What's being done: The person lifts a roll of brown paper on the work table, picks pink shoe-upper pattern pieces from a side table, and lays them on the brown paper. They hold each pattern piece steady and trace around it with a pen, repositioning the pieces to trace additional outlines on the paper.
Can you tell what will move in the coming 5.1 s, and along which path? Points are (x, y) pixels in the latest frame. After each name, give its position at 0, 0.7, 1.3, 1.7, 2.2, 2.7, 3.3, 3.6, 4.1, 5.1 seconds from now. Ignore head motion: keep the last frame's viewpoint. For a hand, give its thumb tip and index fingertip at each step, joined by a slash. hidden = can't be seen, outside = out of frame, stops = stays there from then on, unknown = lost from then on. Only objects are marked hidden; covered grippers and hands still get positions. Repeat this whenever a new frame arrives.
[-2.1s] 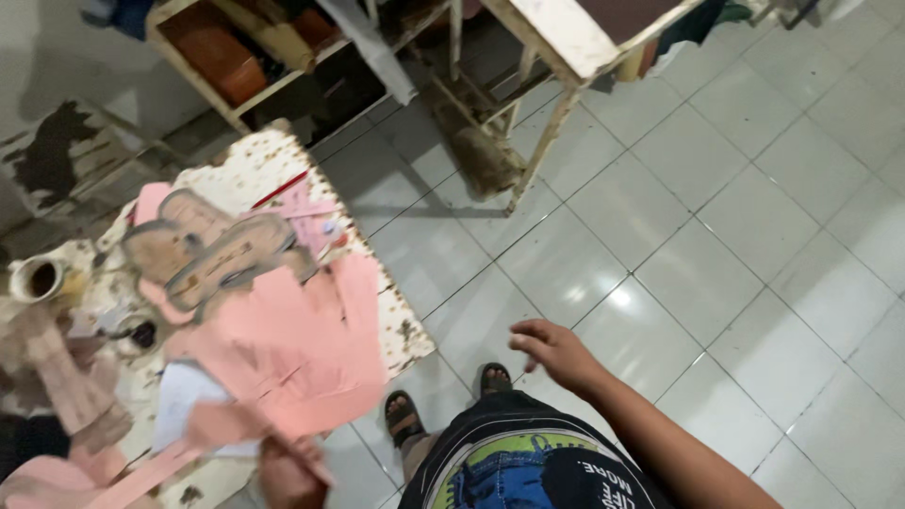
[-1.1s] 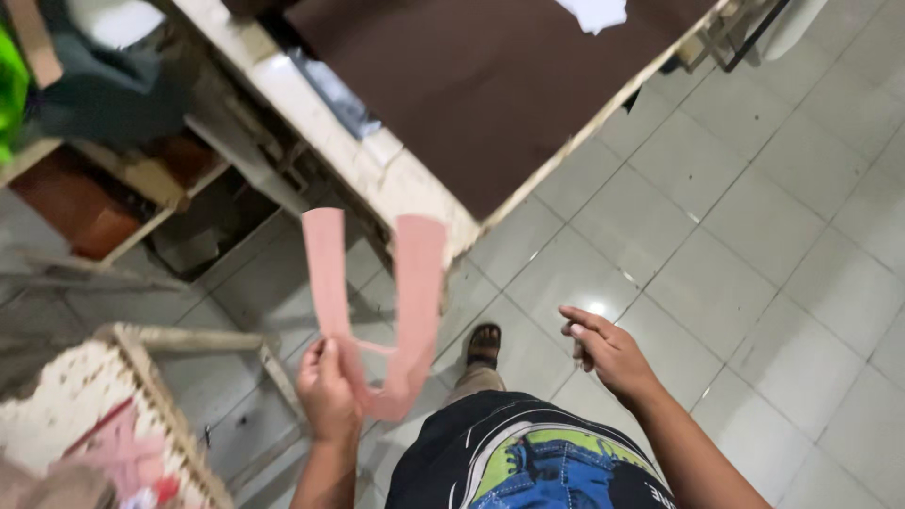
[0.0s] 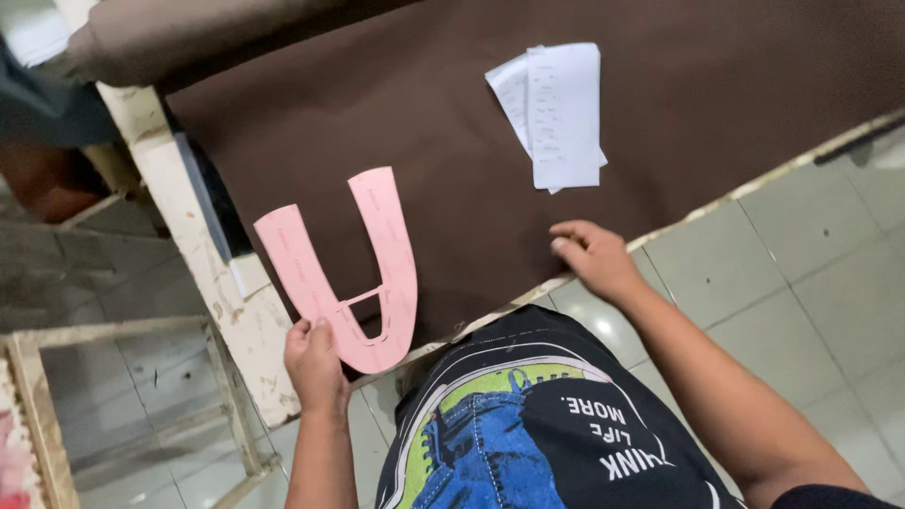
pink U-shaped shoe-upper pattern: (399, 276) (431, 236) (415, 249) (398, 255) stops
left hand: (325, 320)/(320, 311) (354, 313)/(350, 289) (334, 343)/(309, 315) (341, 344)/(316, 312) (333, 339)/(323, 312) (352, 345)/(323, 308) (348, 335)/(325, 308) (343, 338)/(325, 312) stops
right hand: (558, 244)/(554, 233) (444, 270)/(445, 266) (427, 287)/(434, 271) (421, 290)/(428, 272) (418, 278)/(430, 271) (417, 273)/(426, 272) (421, 275)/(433, 270) stops

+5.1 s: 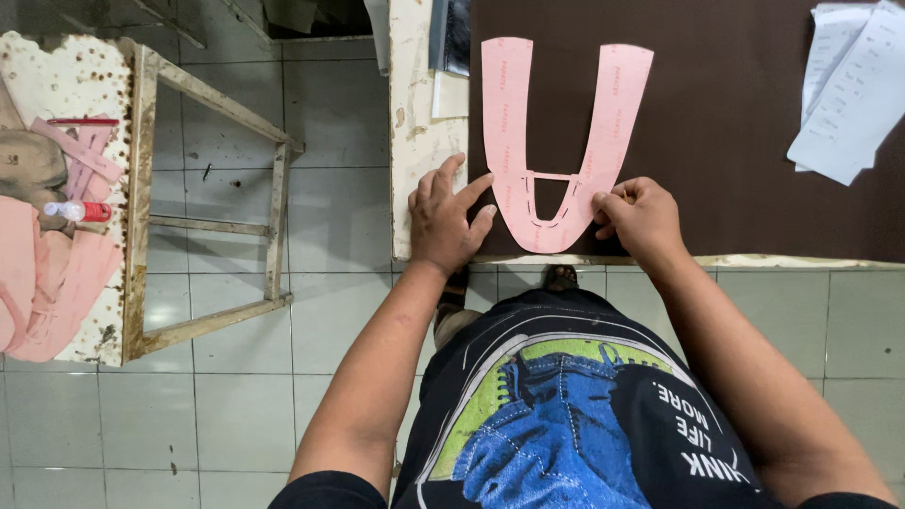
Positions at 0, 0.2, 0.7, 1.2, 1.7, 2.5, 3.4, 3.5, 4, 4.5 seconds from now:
pink U-shaped shoe-upper pattern: (601, 161) (602, 160) (605, 160) (604, 159) (603, 160) (604, 159) (613, 156) stops
left hand: (492, 215)/(489, 181) (500, 219)/(489, 179) (500, 218)/(490, 178) (499, 220)/(489, 179) (507, 223)/(487, 179) (509, 225)/(503, 177) (503, 213)/(488, 162) stops
right hand: (598, 195)/(609, 199) (599, 195)/(609, 200) (598, 193)/(608, 199) (596, 194)/(608, 199) (596, 194)/(608, 200) (596, 197)/(623, 167) (608, 174)/(623, 161) stops

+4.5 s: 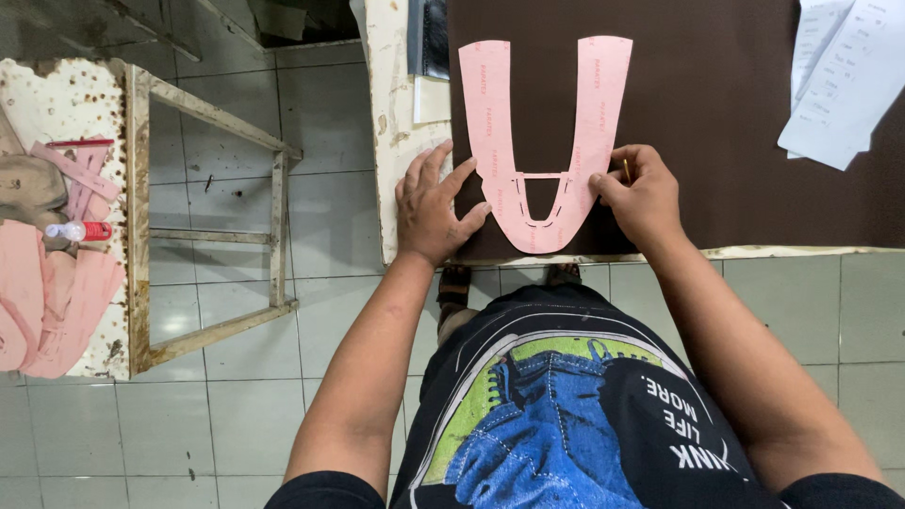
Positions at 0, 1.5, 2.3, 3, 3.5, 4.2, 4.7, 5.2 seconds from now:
pink U-shaped shoe-upper pattern: (591, 157) (592, 156) (569, 137) stops
thin gold marking pen: (626, 170) (629, 172) (558, 178) (492, 184) (489, 157) (473, 80) (468, 56) (466, 27)
left hand: (488, 210)/(473, 164) (488, 209)/(473, 166) (515, 198)/(495, 162) (549, 229)/(543, 210) (547, 220)/(539, 206) (530, 171)/(518, 147) (533, 162)/(492, 102) (518, 137)/(496, 81)
right hand: (594, 174)/(610, 157) (598, 177)/(609, 159) (587, 128)/(586, 130) (486, 192)/(487, 191) (482, 158)/(484, 161) (453, 69)/(462, 67) (449, 43)/(456, 39) (445, 7)/(448, 3)

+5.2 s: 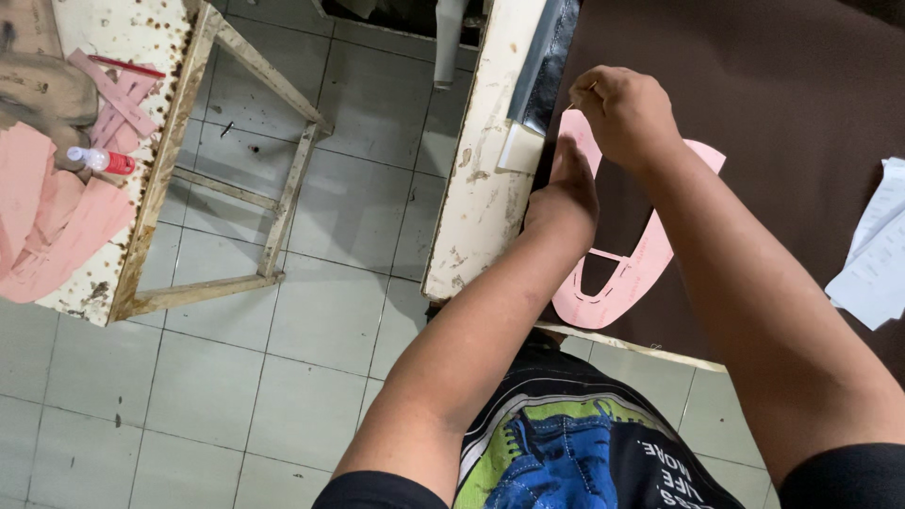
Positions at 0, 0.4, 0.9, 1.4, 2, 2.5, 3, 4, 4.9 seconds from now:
thin gold marking pen: (574, 103) (596, 104) (624, 116) (593, 241) (593, 243) (593, 247) (592, 245) (587, 296) (631, 254)
left hand: (573, 203)/(568, 145) (581, 172)/(563, 138) (575, 178)/(573, 139) (548, 242)/(577, 151) (549, 240)/(573, 148) (551, 245)/(572, 146) (555, 251)/(571, 145) stops
right hand: (562, 80)/(564, 76) (591, 85)/(592, 81) (627, 105)/(629, 100) (602, 246)/(600, 237) (605, 248)/(601, 238) (608, 251)/(608, 243) (604, 256)/(604, 245) (593, 300)/(596, 297) (639, 256)/(643, 251)

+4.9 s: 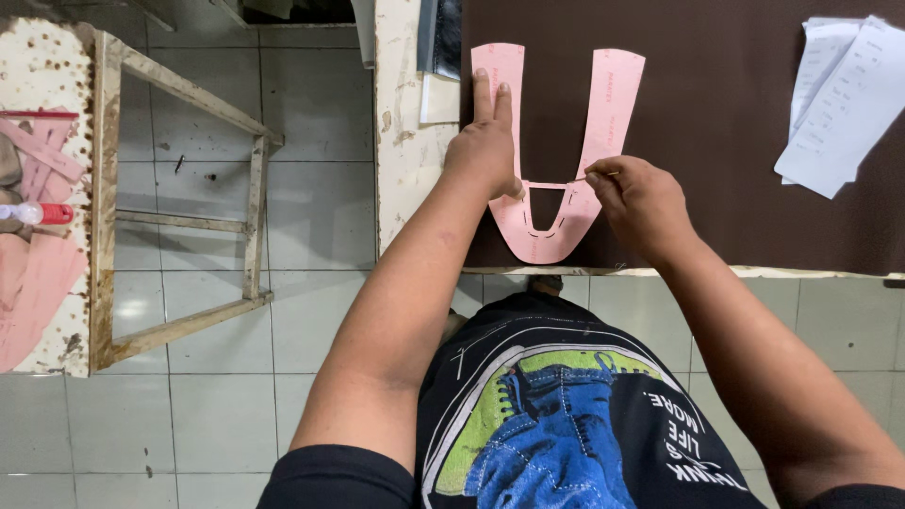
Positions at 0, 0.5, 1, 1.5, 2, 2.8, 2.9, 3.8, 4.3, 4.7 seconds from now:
thin gold marking pen: (583, 178) (583, 177) (584, 179) (586, 170) (594, 114) (598, 92) (598, 94) (601, 57) (637, 60) (646, 72)
left hand: (514, 200)/(498, 83) (514, 199)/(498, 81) (515, 201)/(498, 82) (513, 151)/(494, 81) (523, 161)/(558, 109) (525, 185)/(582, 131) (524, 185)/(581, 131) (514, 178)/(579, 116) (511, 173)/(582, 112) (506, 172)/(579, 114)
right hand: (591, 177)/(595, 172) (585, 179)/(589, 175) (589, 181)/(592, 175) (593, 166)/(595, 163) (599, 101)/(605, 99) (605, 80)/(614, 77) (606, 86)/(613, 82) (603, 40)/(607, 40) (644, 48)/(648, 46) (652, 69)/(655, 66)

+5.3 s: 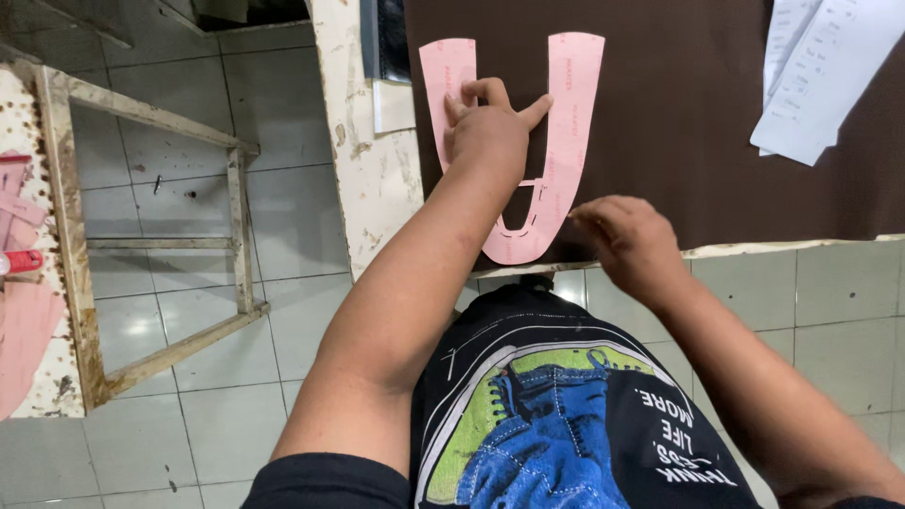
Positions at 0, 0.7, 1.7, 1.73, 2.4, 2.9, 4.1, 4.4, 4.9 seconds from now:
thin gold marking pen: (574, 216) hidden (462, 187) (463, 186) (501, 108) (455, 116) (513, 187) (526, 229) (544, 177)
left hand: (480, 169)/(547, 100) (480, 189)/(478, 121) (455, 132)/(456, 137) (456, 131)/(457, 136) (497, 141)/(498, 130) (506, 172)/(488, 144) (488, 216)/(464, 133) stops
right hand: (581, 224)/(579, 217) (527, 281)/(521, 267) (469, 190)/(470, 185) (469, 188)/(470, 182) (509, 104)/(512, 99) (460, 122)/(456, 117) (531, 199)/(524, 186) (535, 232)/(530, 223) (550, 183)/(550, 179)

